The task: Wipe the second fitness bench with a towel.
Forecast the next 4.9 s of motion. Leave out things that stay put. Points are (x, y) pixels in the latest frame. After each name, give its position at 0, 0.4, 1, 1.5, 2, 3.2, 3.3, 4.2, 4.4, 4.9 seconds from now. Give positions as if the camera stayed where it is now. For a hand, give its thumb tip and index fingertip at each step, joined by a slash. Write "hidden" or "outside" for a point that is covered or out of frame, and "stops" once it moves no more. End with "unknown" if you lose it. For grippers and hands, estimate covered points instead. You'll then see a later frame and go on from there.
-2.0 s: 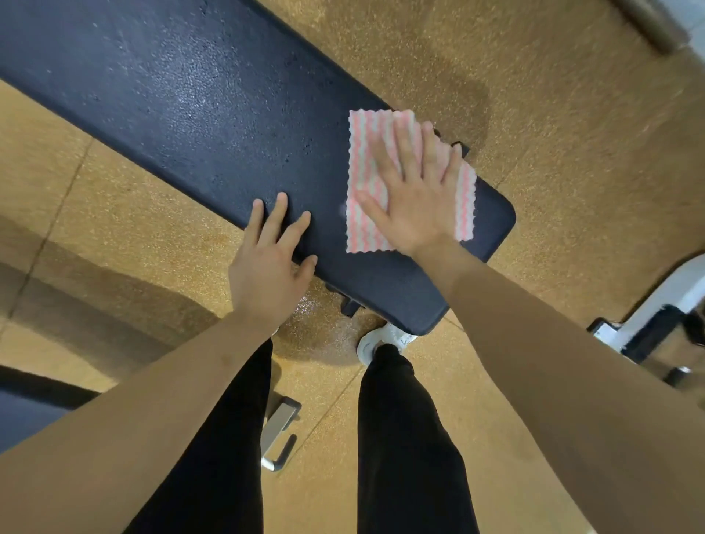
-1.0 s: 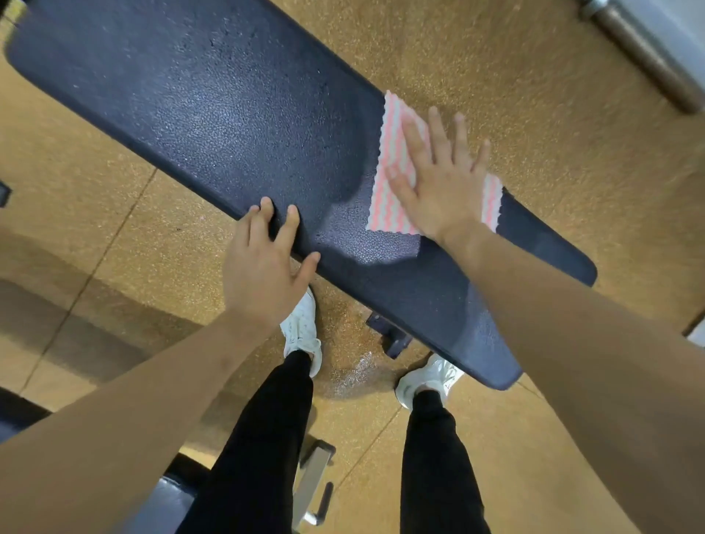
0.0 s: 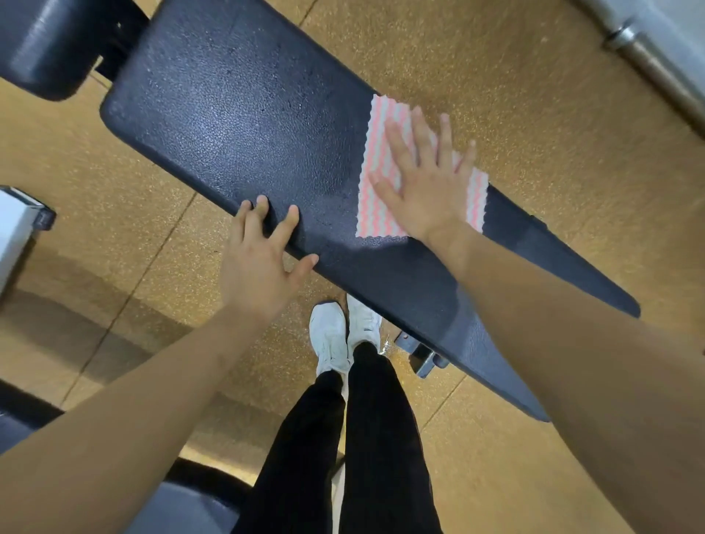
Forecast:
pink and white striped towel: (416, 174) (371, 215) (361, 126) (281, 162) (267, 50) (207, 17) (191, 20) (165, 48) (189, 6) (266, 29)
left hand: (314, 250)/(289, 203) (273, 238)/(267, 206) (227, 184)/(209, 143) (162, 158)/(150, 118) (146, 135)/(125, 102) (110, 125)/(104, 102) (113, 128)/(103, 105) (139, 44)/(148, 38) (167, 11)/outside (241, 6)/outside
right hand: (378, 171)/(396, 124) (323, 247)/(329, 197) (324, 109)/(347, 64) (227, 199)/(239, 143) (227, 49)/outside outside (153, 17)/(184, 17) (149, 21)/(172, 17) outside (271, 37)/(296, 37)

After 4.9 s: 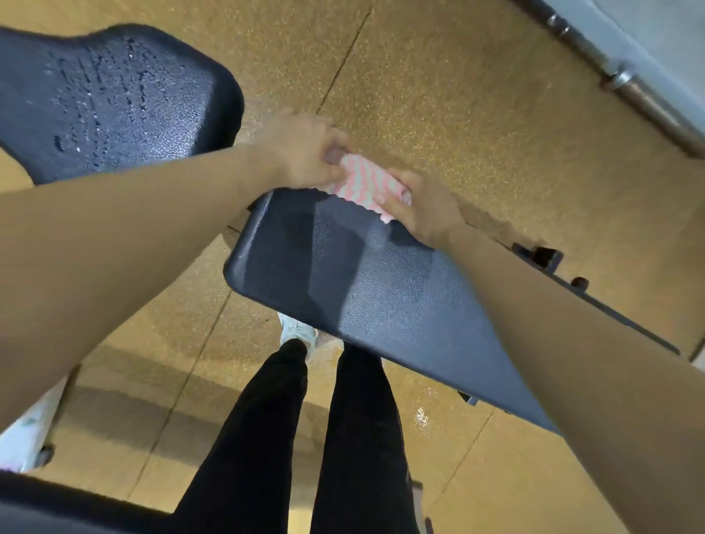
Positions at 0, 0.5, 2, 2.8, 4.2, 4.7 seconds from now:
pink and white striped towel: (363, 183) (416, 207) (619, 334) (618, 428) (533, 412) (515, 403)
left hand: (348, 175)/(351, 152) (427, 207)/(420, 184) (636, 350)/(624, 315) (603, 464)/(614, 454) (444, 394)/(467, 362) (412, 377)/(428, 339)
right hand: (374, 194)/(382, 177) (449, 297)/(486, 274) (596, 454)/(604, 460) (589, 482)/(597, 478) (549, 411)/(523, 403) (519, 395)/(496, 392)

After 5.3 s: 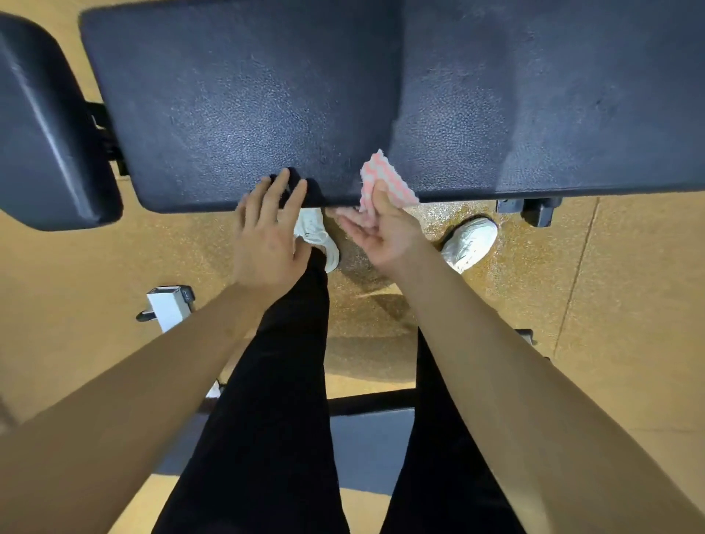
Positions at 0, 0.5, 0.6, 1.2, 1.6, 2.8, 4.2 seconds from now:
pink and white striped towel: (381, 188) (295, 193) (282, 193) (232, 202) (199, 208) (91, 126) outside
left hand: (298, 237)/(294, 179) (233, 218)/(231, 221) (260, 218)/(252, 231) (224, 215)/(235, 209) (196, 219)/(197, 214) (72, 131)/(71, 101) (5, 215)/(1, 206)
right hand: (372, 183)/(359, 200) (285, 184)/(274, 203) (274, 183)/(264, 211) (268, 217)/(266, 198) (284, 209)/(261, 183) (94, 113)/(126, 77) (13, 201)/outside

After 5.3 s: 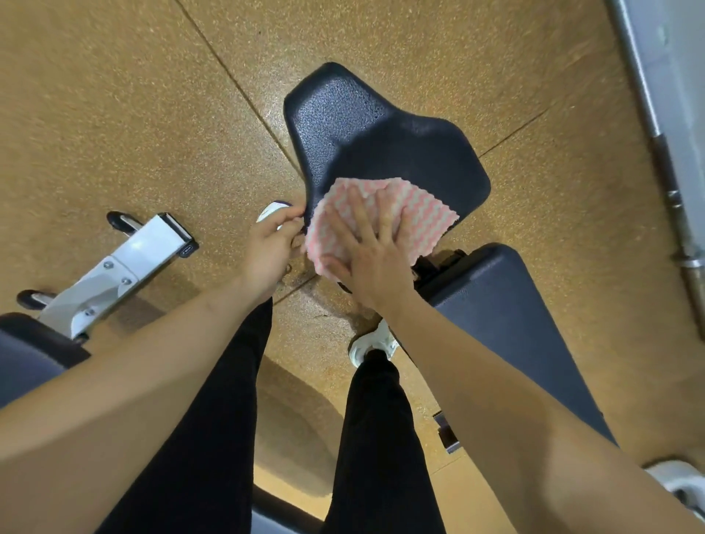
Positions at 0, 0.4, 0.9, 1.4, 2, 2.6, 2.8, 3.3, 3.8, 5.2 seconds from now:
pink and white striped towel: (377, 224) (364, 153) (370, 120) (437, 161) (436, 225) (385, 265) (362, 279) (348, 270) (344, 266) (405, 150)
left hand: (298, 226)/(306, 212) (292, 210)/(308, 210) (309, 207)/(307, 207) (326, 200)/(307, 193) (328, 201)/(309, 193) (333, 293)/(333, 298) (348, 287)/(350, 295) (308, 255)/(313, 260) (345, 276)/(303, 232) (425, 147)/(437, 112)
right hand: (325, 256)/(335, 205) (309, 190)/(313, 138) (349, 121)/(369, 78) (435, 157)/(454, 132) (426, 219)/(465, 216) (372, 262)/(374, 259) (357, 270)/(353, 272) (365, 275)/(362, 292) (374, 277)/(373, 289) (360, 251)/(398, 207)

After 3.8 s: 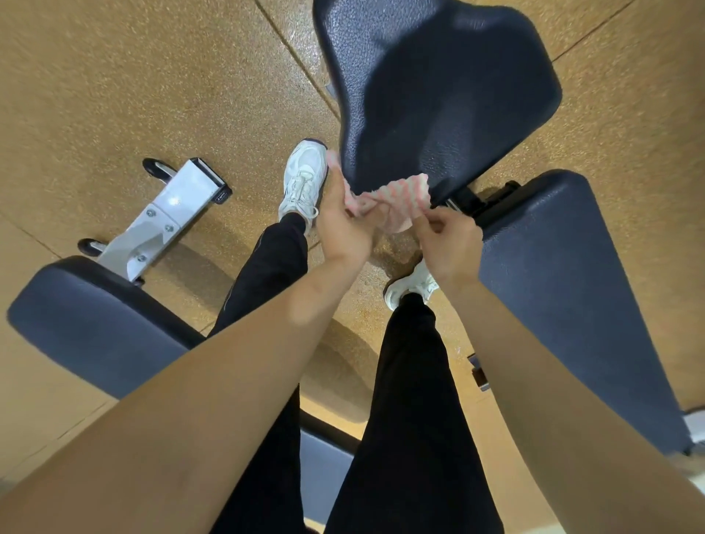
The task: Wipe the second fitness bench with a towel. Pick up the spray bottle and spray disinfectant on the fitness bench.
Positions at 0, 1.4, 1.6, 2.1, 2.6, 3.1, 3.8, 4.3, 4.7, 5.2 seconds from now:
pink and white striped towel: (383, 201) (457, 55) (470, 66) (523, 98) (440, 50) outside hidden hidden hidden hidden
left hand: (385, 212)/(338, 166) (482, 49)/outside (490, 68)/(518, 14) (491, 125)/(567, 81) (421, 26)/(424, 48) outside unknown
right hand: (416, 212)/(415, 226) (401, 183)/(446, 129) (413, 176)/(445, 133) (497, 156)/(537, 138) (409, 105)/(440, 72) outside unknown

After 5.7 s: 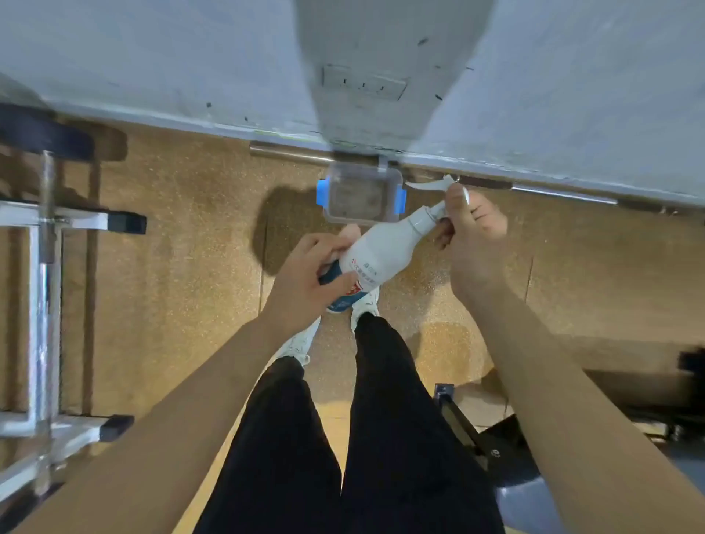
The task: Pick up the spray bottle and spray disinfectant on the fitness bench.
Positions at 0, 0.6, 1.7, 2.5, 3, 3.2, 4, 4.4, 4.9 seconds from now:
white spray bottle with teal label: (382, 251) (463, 477) outside outside outside outside outside outside outside
left hand: (351, 278)/(351, 243) outside/(434, 488) outside outside outside outside outside outside outside

